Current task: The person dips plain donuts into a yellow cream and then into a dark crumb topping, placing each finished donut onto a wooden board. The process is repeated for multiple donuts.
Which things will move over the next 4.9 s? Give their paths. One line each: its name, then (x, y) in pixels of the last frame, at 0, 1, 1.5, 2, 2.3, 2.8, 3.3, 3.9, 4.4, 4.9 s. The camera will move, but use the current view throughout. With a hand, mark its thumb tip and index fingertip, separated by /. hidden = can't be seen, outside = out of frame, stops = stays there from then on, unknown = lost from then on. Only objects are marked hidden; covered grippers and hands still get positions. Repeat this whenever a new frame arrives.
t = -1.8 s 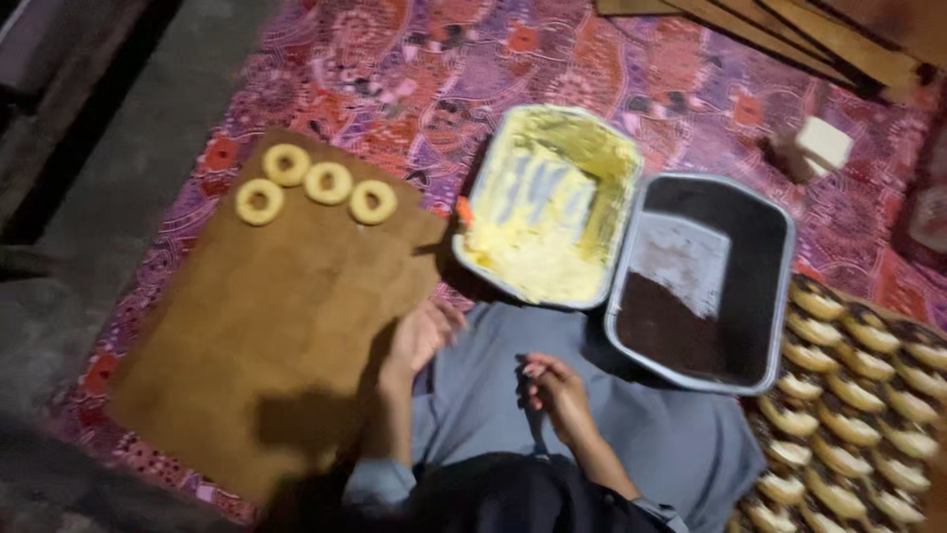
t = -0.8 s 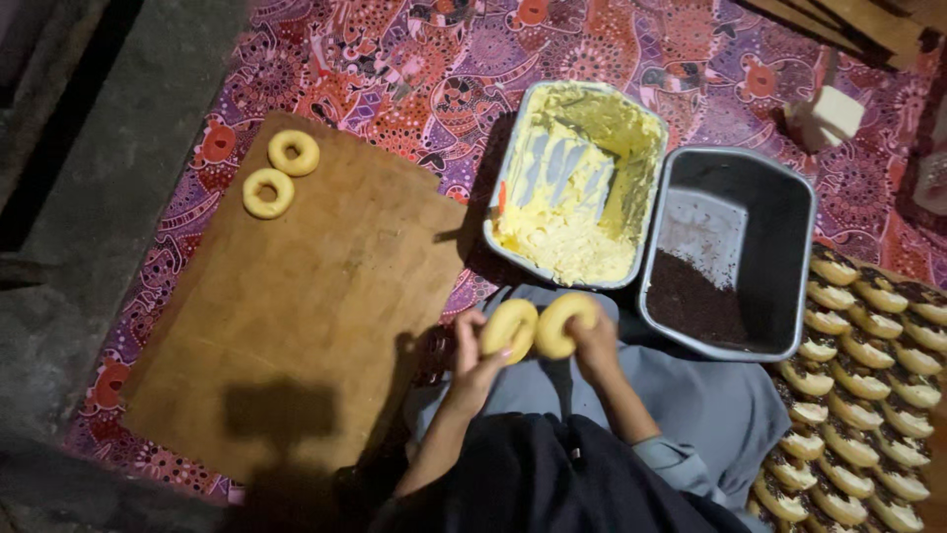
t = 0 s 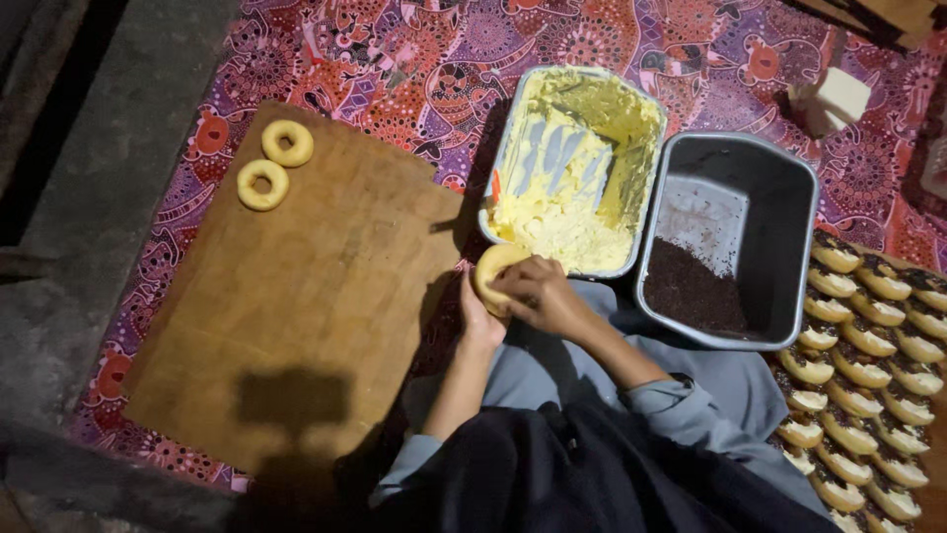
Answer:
ring donut: (503, 275) (587, 309) (689, 271) (814, 395) outside outside stops
ring donut: (490, 295) (557, 322) (567, 322) (552, 312) (545, 299) (604, 334) (728, 277) (781, 358) outside (940, 529)
left hand: (463, 269)/(498, 259) (523, 286)/(560, 282) (527, 300)/(557, 300) (509, 289)/(537, 286) (498, 279)/(528, 274) (569, 310)/(596, 310) (538, 300)/(556, 301) (524, 294)/(549, 295) (527, 282)/(549, 283) (529, 285)/(555, 287)
right hand: (516, 300)/(505, 283) (572, 340)/(590, 302) (681, 276)/(683, 261) (847, 416)/(835, 395) outside outside/(920, 532) (733, 271)/(732, 261) (816, 368)/(799, 347) outside (939, 515)/outside

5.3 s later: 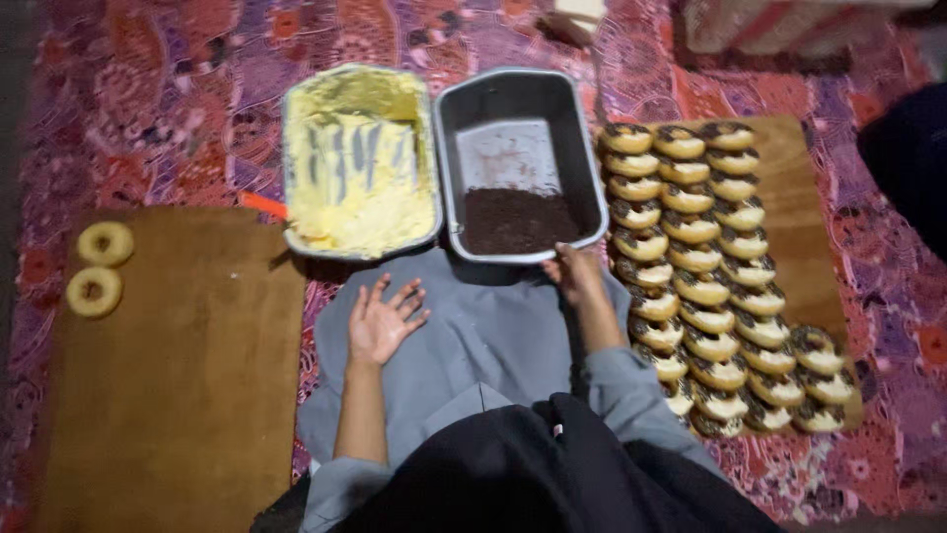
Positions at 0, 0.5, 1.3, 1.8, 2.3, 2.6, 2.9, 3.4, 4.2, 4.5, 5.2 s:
ring donut: (105, 243) (105, 243) (105, 243) (105, 243) (131, 218) (123, 243) (376, 300) (459, 216) (426, 223) (353, 244) (339, 234)
ring donut: (93, 290) (93, 290) (93, 290) (126, 263) (133, 226) (139, 251) (366, 327) (384, 313) (374, 315) (355, 298) (354, 286)
grey tub of dark crumb topping: (519, 164) (517, 142) (527, 161) (519, 160) stops
left hand: (361, 285)/(388, 276) (362, 294)/(384, 282) (113, 305)/(102, 338) (130, 262)/(109, 273) (151, 211)/(135, 211) (166, 223)/(149, 219) (356, 317)/(347, 297) (355, 309)/(386, 295) (346, 317)/(368, 303) (323, 293)/(346, 281) (326, 286)/(352, 264)
right hand: (557, 248)/(562, 248) (568, 229)/(577, 231) (577, 229)/(579, 233) (518, 248)/(519, 245) (520, 287)/(517, 283) (511, 299)/(510, 295) (404, 306)/(404, 278) (473, 232)/(471, 207) (430, 224)/(433, 211) (360, 244)/(352, 232) (355, 269)/(346, 246)

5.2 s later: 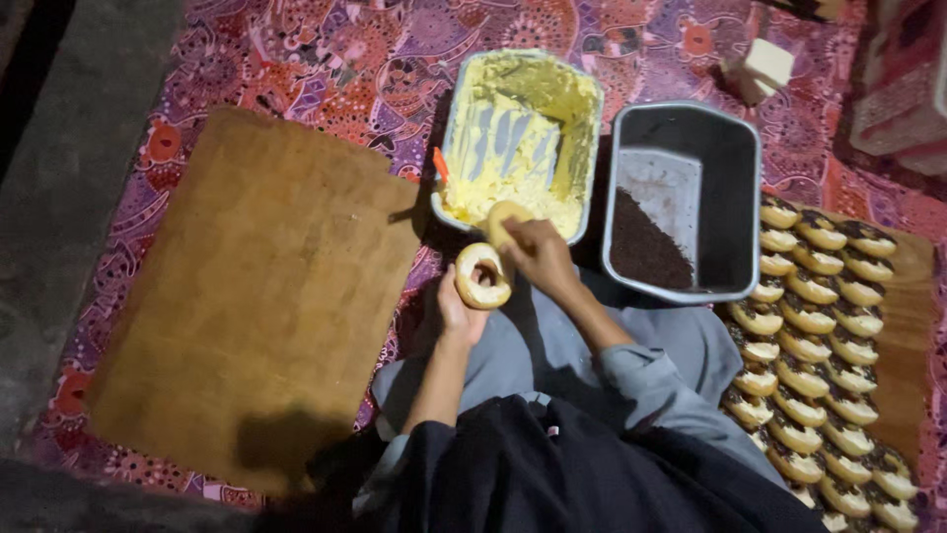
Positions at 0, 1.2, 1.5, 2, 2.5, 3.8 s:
ring donut: (509, 225) (638, 253) (693, 277) (911, 474) (905, 456) (905, 456)
ring donut: (482, 275) (518, 309) (509, 303) (503, 290) (566, 336) (835, 398)
left hand: (450, 264)/(479, 252) (490, 292)/(515, 290) (484, 288)/(508, 285) (483, 278)/(507, 271) (549, 314)/(577, 320) (510, 299)/(526, 283)
right hand: (501, 262)/(502, 237) (624, 261)/(629, 244) (714, 287)/(702, 265) (930, 497)/(931, 490) (824, 421)/(825, 419) (876, 420)/(870, 404)

